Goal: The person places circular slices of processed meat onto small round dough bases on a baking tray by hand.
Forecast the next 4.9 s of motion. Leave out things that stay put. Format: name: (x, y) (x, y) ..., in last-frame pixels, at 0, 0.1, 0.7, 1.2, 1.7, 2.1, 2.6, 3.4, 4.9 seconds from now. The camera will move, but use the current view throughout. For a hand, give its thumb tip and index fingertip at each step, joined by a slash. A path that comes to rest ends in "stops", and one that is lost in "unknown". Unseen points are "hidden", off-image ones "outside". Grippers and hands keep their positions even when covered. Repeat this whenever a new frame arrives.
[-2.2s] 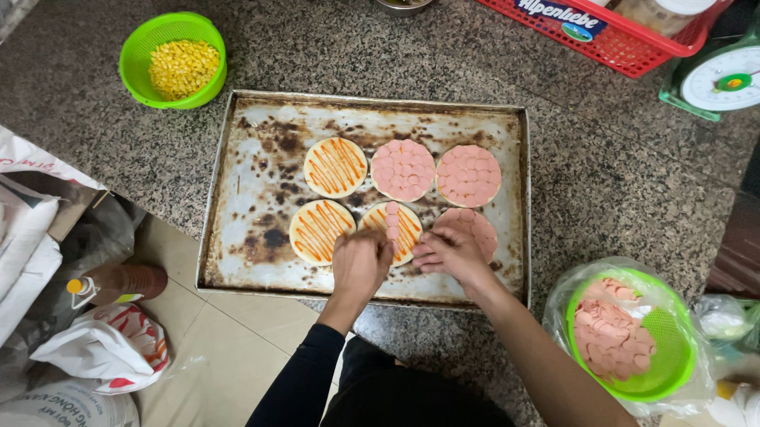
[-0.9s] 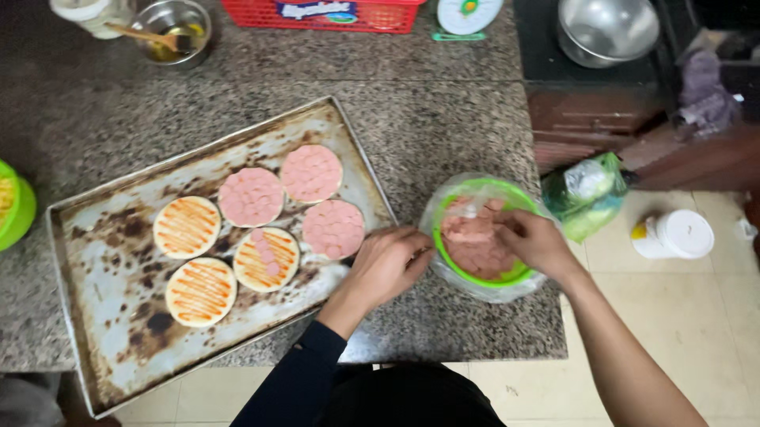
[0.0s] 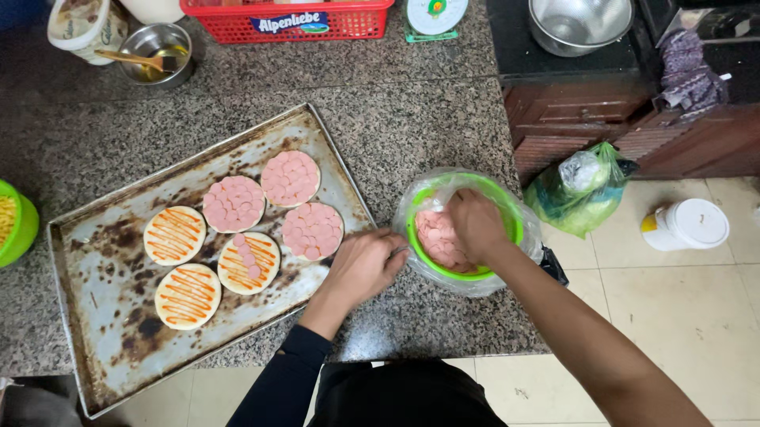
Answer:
handful of pink meat slices: hidden hidden hidden hidden (457, 219) (401, 210) (274, 226) (268, 230) (259, 230)
left hand: (404, 255)/(403, 246) (401, 256)/(401, 246) (430, 239)/(433, 228) (413, 233)/(411, 213) (402, 229)/(405, 216) (369, 231)/(366, 206) (244, 224)/(250, 229) (218, 235)/(215, 243) (216, 228)/(216, 221)
right hand: (456, 215)/(454, 205) (460, 209)/(460, 204) (480, 196)/(468, 197) (444, 209)/(445, 204) (458, 195)/(444, 202) (399, 194)/(386, 186) (263, 208)/(254, 204) (256, 222)/(253, 226) (246, 226)/(244, 230)

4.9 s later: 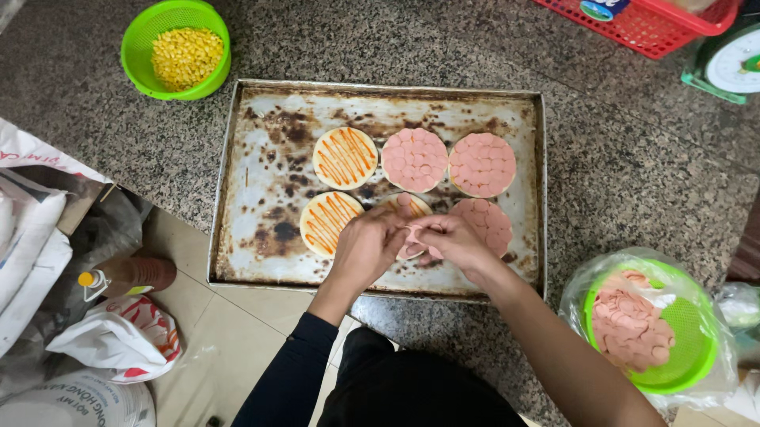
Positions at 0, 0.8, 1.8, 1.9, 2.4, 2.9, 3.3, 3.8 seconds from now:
handful of pink meat slices: (425, 241) (427, 223) (442, 220) (442, 220) (435, 223) (423, 225) (432, 226) (429, 224)
left hand: (401, 233)/(403, 224) (390, 208)/(390, 199) (387, 201)/(383, 204) (386, 201)/(380, 205) (387, 196)/(375, 200) (380, 203)/(378, 203) (379, 210)/(375, 210) (380, 206)/(370, 205)
right hand: (416, 232)/(407, 230) (422, 212)/(413, 210) (439, 198)/(431, 199) (440, 199)/(432, 199) (430, 203)/(421, 202) (414, 207)/(404, 208) (422, 207)/(417, 207) (426, 210)/(417, 208)

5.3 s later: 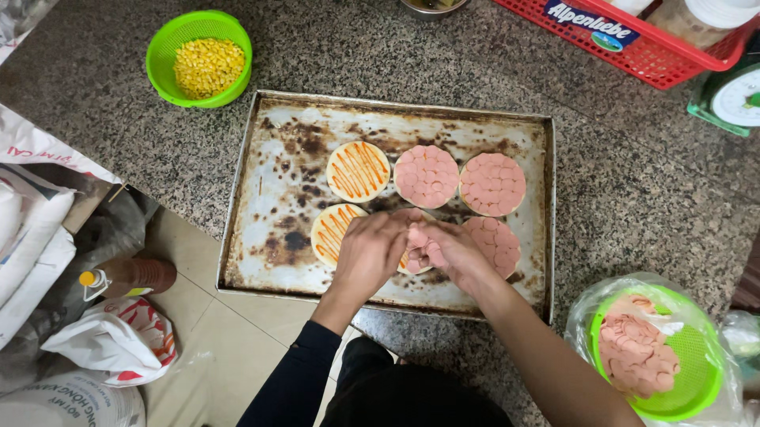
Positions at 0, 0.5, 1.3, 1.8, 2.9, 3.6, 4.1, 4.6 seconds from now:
handful of pink meat slices: (426, 246) (438, 245) (429, 250) (416, 249) (435, 254) (425, 256) (436, 260) (441, 264)
left hand: (402, 236)/(402, 231) (389, 236)/(383, 238) (390, 229)/(381, 236) (393, 239)/(385, 241) (389, 245)/(379, 248) (401, 242)/(397, 238) (370, 243)/(365, 246) (389, 256)/(381, 255)
right hand: (421, 225)/(411, 229) (434, 223)/(422, 226) (425, 237)/(416, 232) (413, 243)/(403, 234) (425, 236)/(416, 239) (417, 248)/(410, 244) (426, 250)/(418, 239) (431, 252)/(425, 246)

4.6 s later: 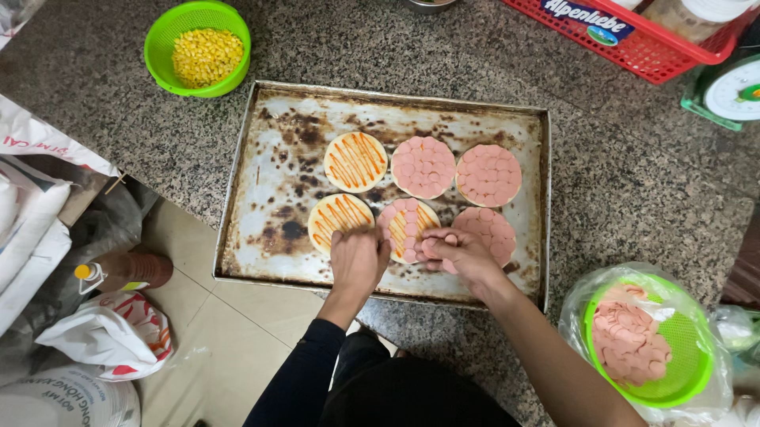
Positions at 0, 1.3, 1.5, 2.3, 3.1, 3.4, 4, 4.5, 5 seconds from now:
handful of pink meat slices: (439, 253) (441, 252) (447, 252) (440, 248) (448, 234) (449, 235) (435, 231) (445, 230) (441, 234)
left hand: (388, 244)/(379, 243) (385, 233)/(375, 242) (386, 240)/(381, 246) (408, 240)/(395, 246) (400, 220)/(398, 217) (398, 211)/(392, 209) (417, 220)/(415, 212) (397, 219)/(396, 216) (399, 217)/(391, 210)
right hand: (429, 240)/(423, 236) (433, 235)/(426, 230) (441, 233)/(432, 230) (441, 229)/(428, 231) (441, 225)/(438, 218) (441, 225)/(440, 218) (436, 215)/(427, 212) (440, 218)/(434, 213) (437, 220)/(429, 217)

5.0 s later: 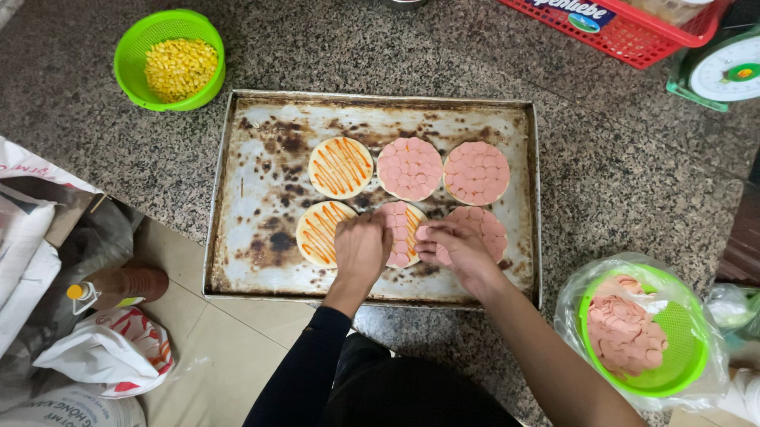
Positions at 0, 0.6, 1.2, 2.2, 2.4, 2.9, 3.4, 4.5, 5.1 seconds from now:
handful of pink meat slices: (433, 243) (437, 247) (443, 245) (426, 238) (425, 231) (424, 235) (416, 236) (425, 233) (429, 239)
left hand: (389, 229)/(381, 222) (384, 225)/(374, 230) (390, 242)/(382, 243) (411, 240)/(412, 231) (378, 222)/(374, 225) (381, 228)/(374, 228) (406, 238)/(400, 235) (405, 238)/(407, 226) (421, 235)/(421, 227)
right hand: (428, 230)/(421, 226) (433, 229)/(420, 223) (433, 226)/(425, 229) (420, 222)/(414, 214) (426, 221)/(419, 218) (424, 228)/(419, 223) (419, 229)/(411, 225) (440, 211)/(412, 217) (435, 237)/(422, 227)

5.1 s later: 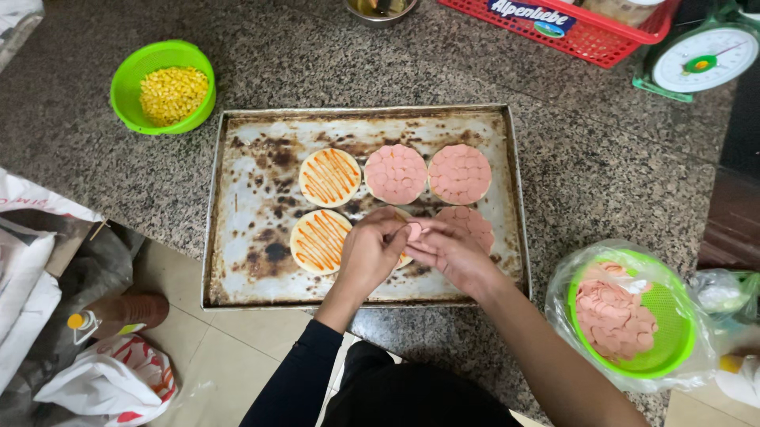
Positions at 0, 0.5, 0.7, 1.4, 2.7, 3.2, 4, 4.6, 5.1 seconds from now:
handful of pink meat slices: (417, 234) (430, 243) (430, 242) (435, 233) (446, 226) (442, 229) (451, 233) (444, 234) (434, 234)
left hand: (407, 229)/(408, 221) (420, 234)/(418, 228) (417, 230)/(418, 226) (398, 212)/(394, 204) (411, 222)/(409, 222) (406, 219)/(402, 221) (403, 218)/(404, 223) (412, 232)/(408, 225) (425, 229)/(417, 228)
right hand: (423, 231)/(410, 223) (434, 230)/(421, 231) (431, 225)/(425, 227) (437, 230)/(432, 223) (444, 219)/(439, 215) (441, 222)/(438, 217) (449, 231)/(441, 223) (447, 228)/(439, 226) (445, 224)/(437, 219)

